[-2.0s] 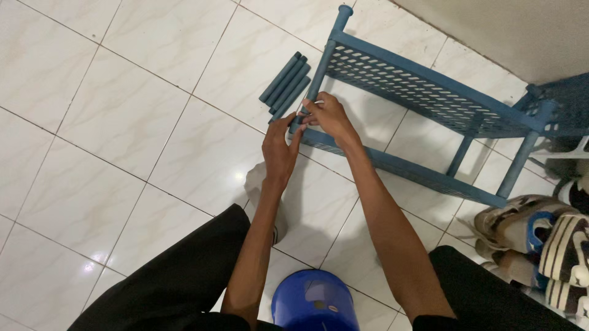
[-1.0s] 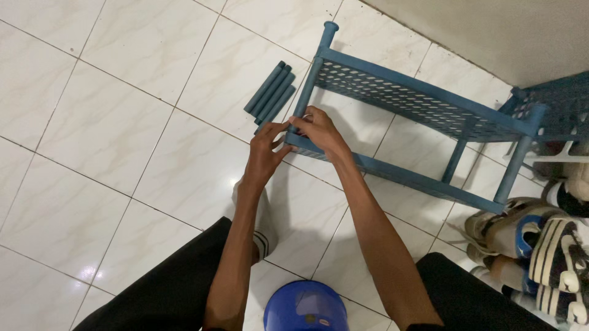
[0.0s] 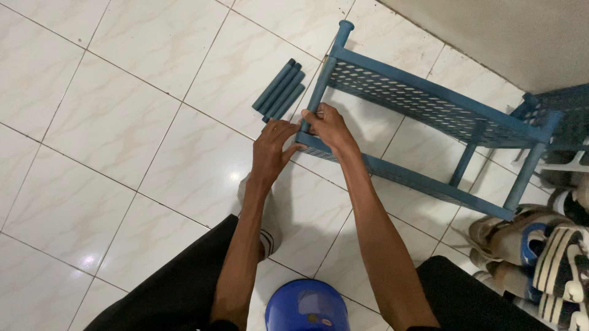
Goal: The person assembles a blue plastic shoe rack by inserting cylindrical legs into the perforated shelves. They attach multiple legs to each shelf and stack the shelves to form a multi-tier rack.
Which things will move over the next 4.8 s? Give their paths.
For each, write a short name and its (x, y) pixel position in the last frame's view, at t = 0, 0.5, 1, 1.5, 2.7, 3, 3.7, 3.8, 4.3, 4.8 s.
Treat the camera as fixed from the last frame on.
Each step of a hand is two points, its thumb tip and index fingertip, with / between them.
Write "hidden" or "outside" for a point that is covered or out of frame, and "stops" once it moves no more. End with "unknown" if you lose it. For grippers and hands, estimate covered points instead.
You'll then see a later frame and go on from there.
blue plastic shoe rack: (423, 133) (429, 133) (429, 141) (415, 139) (419, 152) (421, 153) (431, 175) (425, 175) (405, 180) (399, 179)
left hand: (304, 147)/(299, 125) (307, 150)/(300, 126) (308, 151)/(303, 126) (351, 140)/(354, 122) (364, 187)/(368, 184) (369, 190)/(372, 186) (427, 182)/(425, 174) (421, 180)/(423, 170) (401, 149)/(419, 127) (395, 149)/(408, 129)
right hand: (304, 112)/(306, 116) (304, 114)/(307, 118) (307, 118)/(311, 124) (407, 123)/(417, 116) (449, 143)/(464, 130) (450, 159)/(461, 148) (427, 197)/(436, 190) (420, 205)/(426, 198) (402, 215)/(407, 209) (423, 152)/(432, 140)

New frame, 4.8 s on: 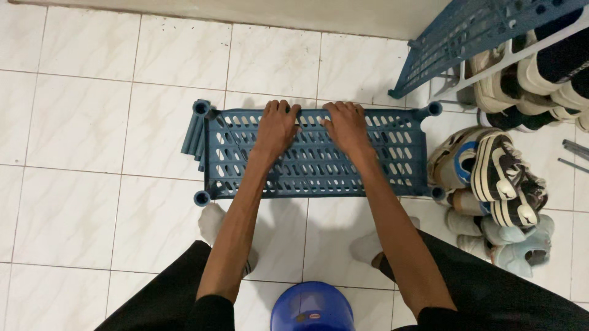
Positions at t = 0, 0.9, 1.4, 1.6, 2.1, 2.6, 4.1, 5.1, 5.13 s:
blue plastic shoe rack: (315, 152) (318, 138) (313, 146) (312, 142) (311, 143) (308, 156) (315, 149) stops
left hand: (298, 129)/(298, 108) (300, 142)/(300, 130) (292, 165)/(295, 161) (290, 172)/(297, 166) (324, 173)/(322, 158) (391, 118)/(403, 94) (394, 109)/(404, 93) (271, 122)/(269, 104) (264, 123)/(260, 105)
right hand: (323, 121)/(326, 108) (333, 142)/(331, 131) (328, 177)/(326, 165) (325, 182)/(324, 172) (350, 146)/(357, 141) (402, 120)/(414, 113) (403, 110)/(401, 113) (311, 104)/(322, 99) (302, 106)/(312, 100)

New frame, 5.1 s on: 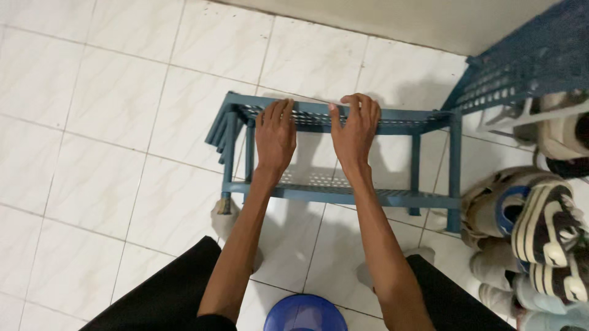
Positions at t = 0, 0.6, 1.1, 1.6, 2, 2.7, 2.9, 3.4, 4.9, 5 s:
left hand: (290, 120)/(288, 100) (247, 128)/(229, 106) (245, 126)/(232, 106) (243, 120)/(235, 113) (248, 119)/(243, 131) (246, 117)/(255, 135) (249, 118)/(253, 132) (244, 124)/(246, 142) (230, 106)/(235, 115) (231, 106)/(234, 116)
right hand: (331, 107)/(343, 102) (250, 109)/(242, 93) (246, 102)/(234, 91) (245, 103)/(238, 94) (245, 104)/(237, 95) (247, 108)/(236, 99) (247, 108)/(237, 99) (248, 109)/(238, 99) (325, 110)/(319, 93) (338, 112)/(330, 96)

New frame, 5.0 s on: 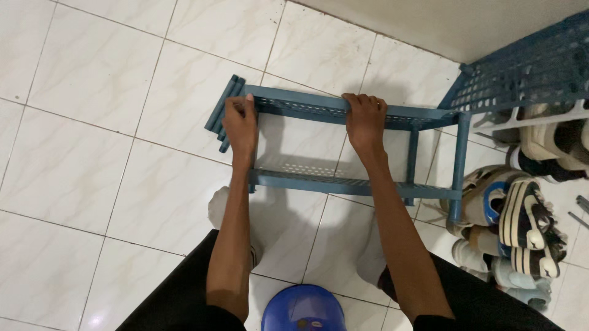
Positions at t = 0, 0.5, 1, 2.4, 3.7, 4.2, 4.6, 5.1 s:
blue plastic shoe rack: (352, 147) (360, 160) (370, 135) (391, 170) (373, 165) (372, 167) (365, 173) (346, 180)
left hand: (250, 94)/(249, 104) (254, 104)/(248, 108) (241, 121)/(246, 126) (284, 123)/(277, 104) (256, 106)/(255, 104) (263, 108)/(255, 97) (380, 132)/(376, 112) (458, 150)/(456, 134)
right hand: (350, 111)/(345, 95) (365, 126)/(358, 114) (371, 148)/(365, 126) (360, 178)/(372, 164) (259, 98)/(261, 102) (314, 114)/(321, 101) (413, 132)/(430, 114) (482, 155)/(496, 139)

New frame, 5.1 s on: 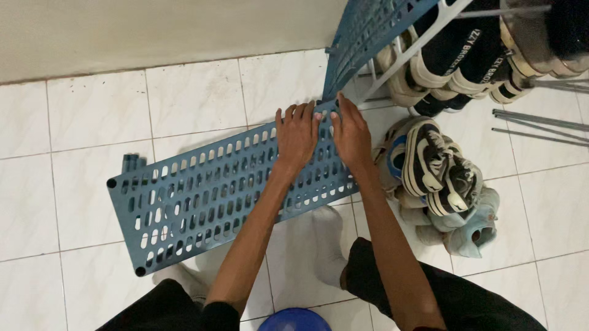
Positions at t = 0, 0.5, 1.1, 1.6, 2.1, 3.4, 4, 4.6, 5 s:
blue plastic shoe rack: (235, 186) (234, 185) (240, 187) (239, 190) (243, 187) (257, 161) (254, 170) (234, 183) (233, 184)
bunch of blue plastic legs: (133, 165) (133, 165) (133, 165) (133, 165) (133, 165) (133, 165) (133, 165) (133, 186) (130, 197)
left hand: (317, 116)/(312, 103) (338, 99)/(337, 101) (339, 102)/(338, 102) (339, 103)/(340, 101) (339, 107)/(340, 100) (140, 185)/(127, 169) (148, 203)/(113, 195) (143, 204)/(118, 195) (132, 214)/(111, 201)
right hand: (336, 112)/(340, 93) (345, 107)/(345, 92) (347, 105)/(349, 99) (347, 107)/(345, 107) (350, 106)/(347, 103) (160, 171)/(156, 149) (105, 191)/(104, 179) (82, 187)/(85, 182) (78, 187)/(84, 184)

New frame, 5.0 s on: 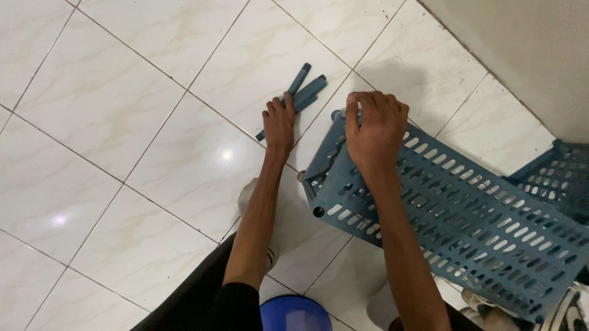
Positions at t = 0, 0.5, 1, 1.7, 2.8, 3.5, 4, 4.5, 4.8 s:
blue plastic shoe rack: (446, 219) (453, 217) (469, 215) (485, 257) (485, 257) (485, 257) (471, 246) (471, 238) (467, 248)
bunch of blue plastic legs: (294, 101) (301, 113) (319, 107) (466, 150) (532, 278) outside stops
blue cylindrical plastic leg: hidden hidden hidden hidden (501, 246) (545, 287) outside outside outside
left hand: (282, 117)/(282, 92) (297, 131)/(293, 114) (316, 134)/(308, 109) (429, 190)/(428, 153) (491, 261)/(485, 225) (499, 306)/(528, 287) (481, 302)/(525, 307) (466, 292)/(498, 302) (467, 302)/(490, 311)
right hand: (351, 98)/(353, 97) (356, 100)/(358, 101) (362, 95)/(361, 97) (435, 152)/(430, 137) (489, 251)/(510, 250) (530, 292)/(551, 290) outside outside outside

